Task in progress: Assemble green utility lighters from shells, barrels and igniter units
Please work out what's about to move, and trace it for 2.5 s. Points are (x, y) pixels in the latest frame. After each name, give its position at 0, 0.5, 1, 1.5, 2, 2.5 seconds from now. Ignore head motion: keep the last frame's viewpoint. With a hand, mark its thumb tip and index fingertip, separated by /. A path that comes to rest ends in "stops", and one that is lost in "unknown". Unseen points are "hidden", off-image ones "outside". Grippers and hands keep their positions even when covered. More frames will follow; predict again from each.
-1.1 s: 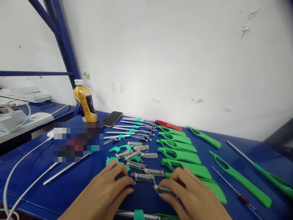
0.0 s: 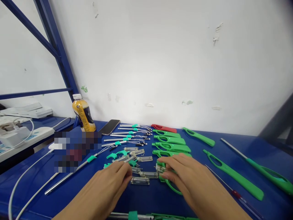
clear fuel tank: (165, 169) (164, 167) (162, 165) (161, 166) (160, 167) (157, 172)
left hand: (127, 172)/(131, 178) (144, 149)/(148, 156) (150, 155)/(151, 160) (151, 156)/(153, 160) (143, 159)/(143, 173) (145, 165)/(138, 184)
right hand: (163, 169)/(157, 164) (158, 164)/(154, 165) (154, 163)/(154, 164) unknown

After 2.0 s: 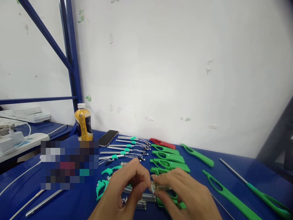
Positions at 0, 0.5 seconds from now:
clear fuel tank: (160, 187) (156, 193)
left hand: (143, 176)/(142, 193) (146, 183)/(137, 207)

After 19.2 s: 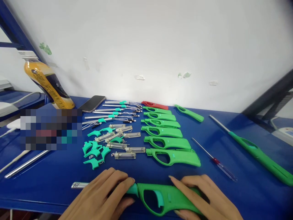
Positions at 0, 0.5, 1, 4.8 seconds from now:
green lighter body with metal barrel: (144, 194) (146, 191) (149, 189) (134, 200)
green shell cover half: hidden (173, 198) (176, 195) (156, 201)
left hand: (122, 197)/(131, 183) (115, 183)/(138, 179) (124, 183)/(148, 179) unknown

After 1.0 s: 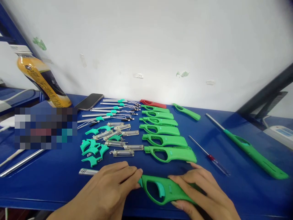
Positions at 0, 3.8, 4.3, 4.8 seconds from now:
green lighter body with metal barrel: (146, 185) (132, 196) (129, 190) (126, 183)
green shell cover half: (173, 191) (154, 197) (150, 189) (147, 180)
right hand: (174, 197)/(168, 178) (160, 166)/(170, 186) (217, 171)/(216, 174) (209, 167)/(210, 160)

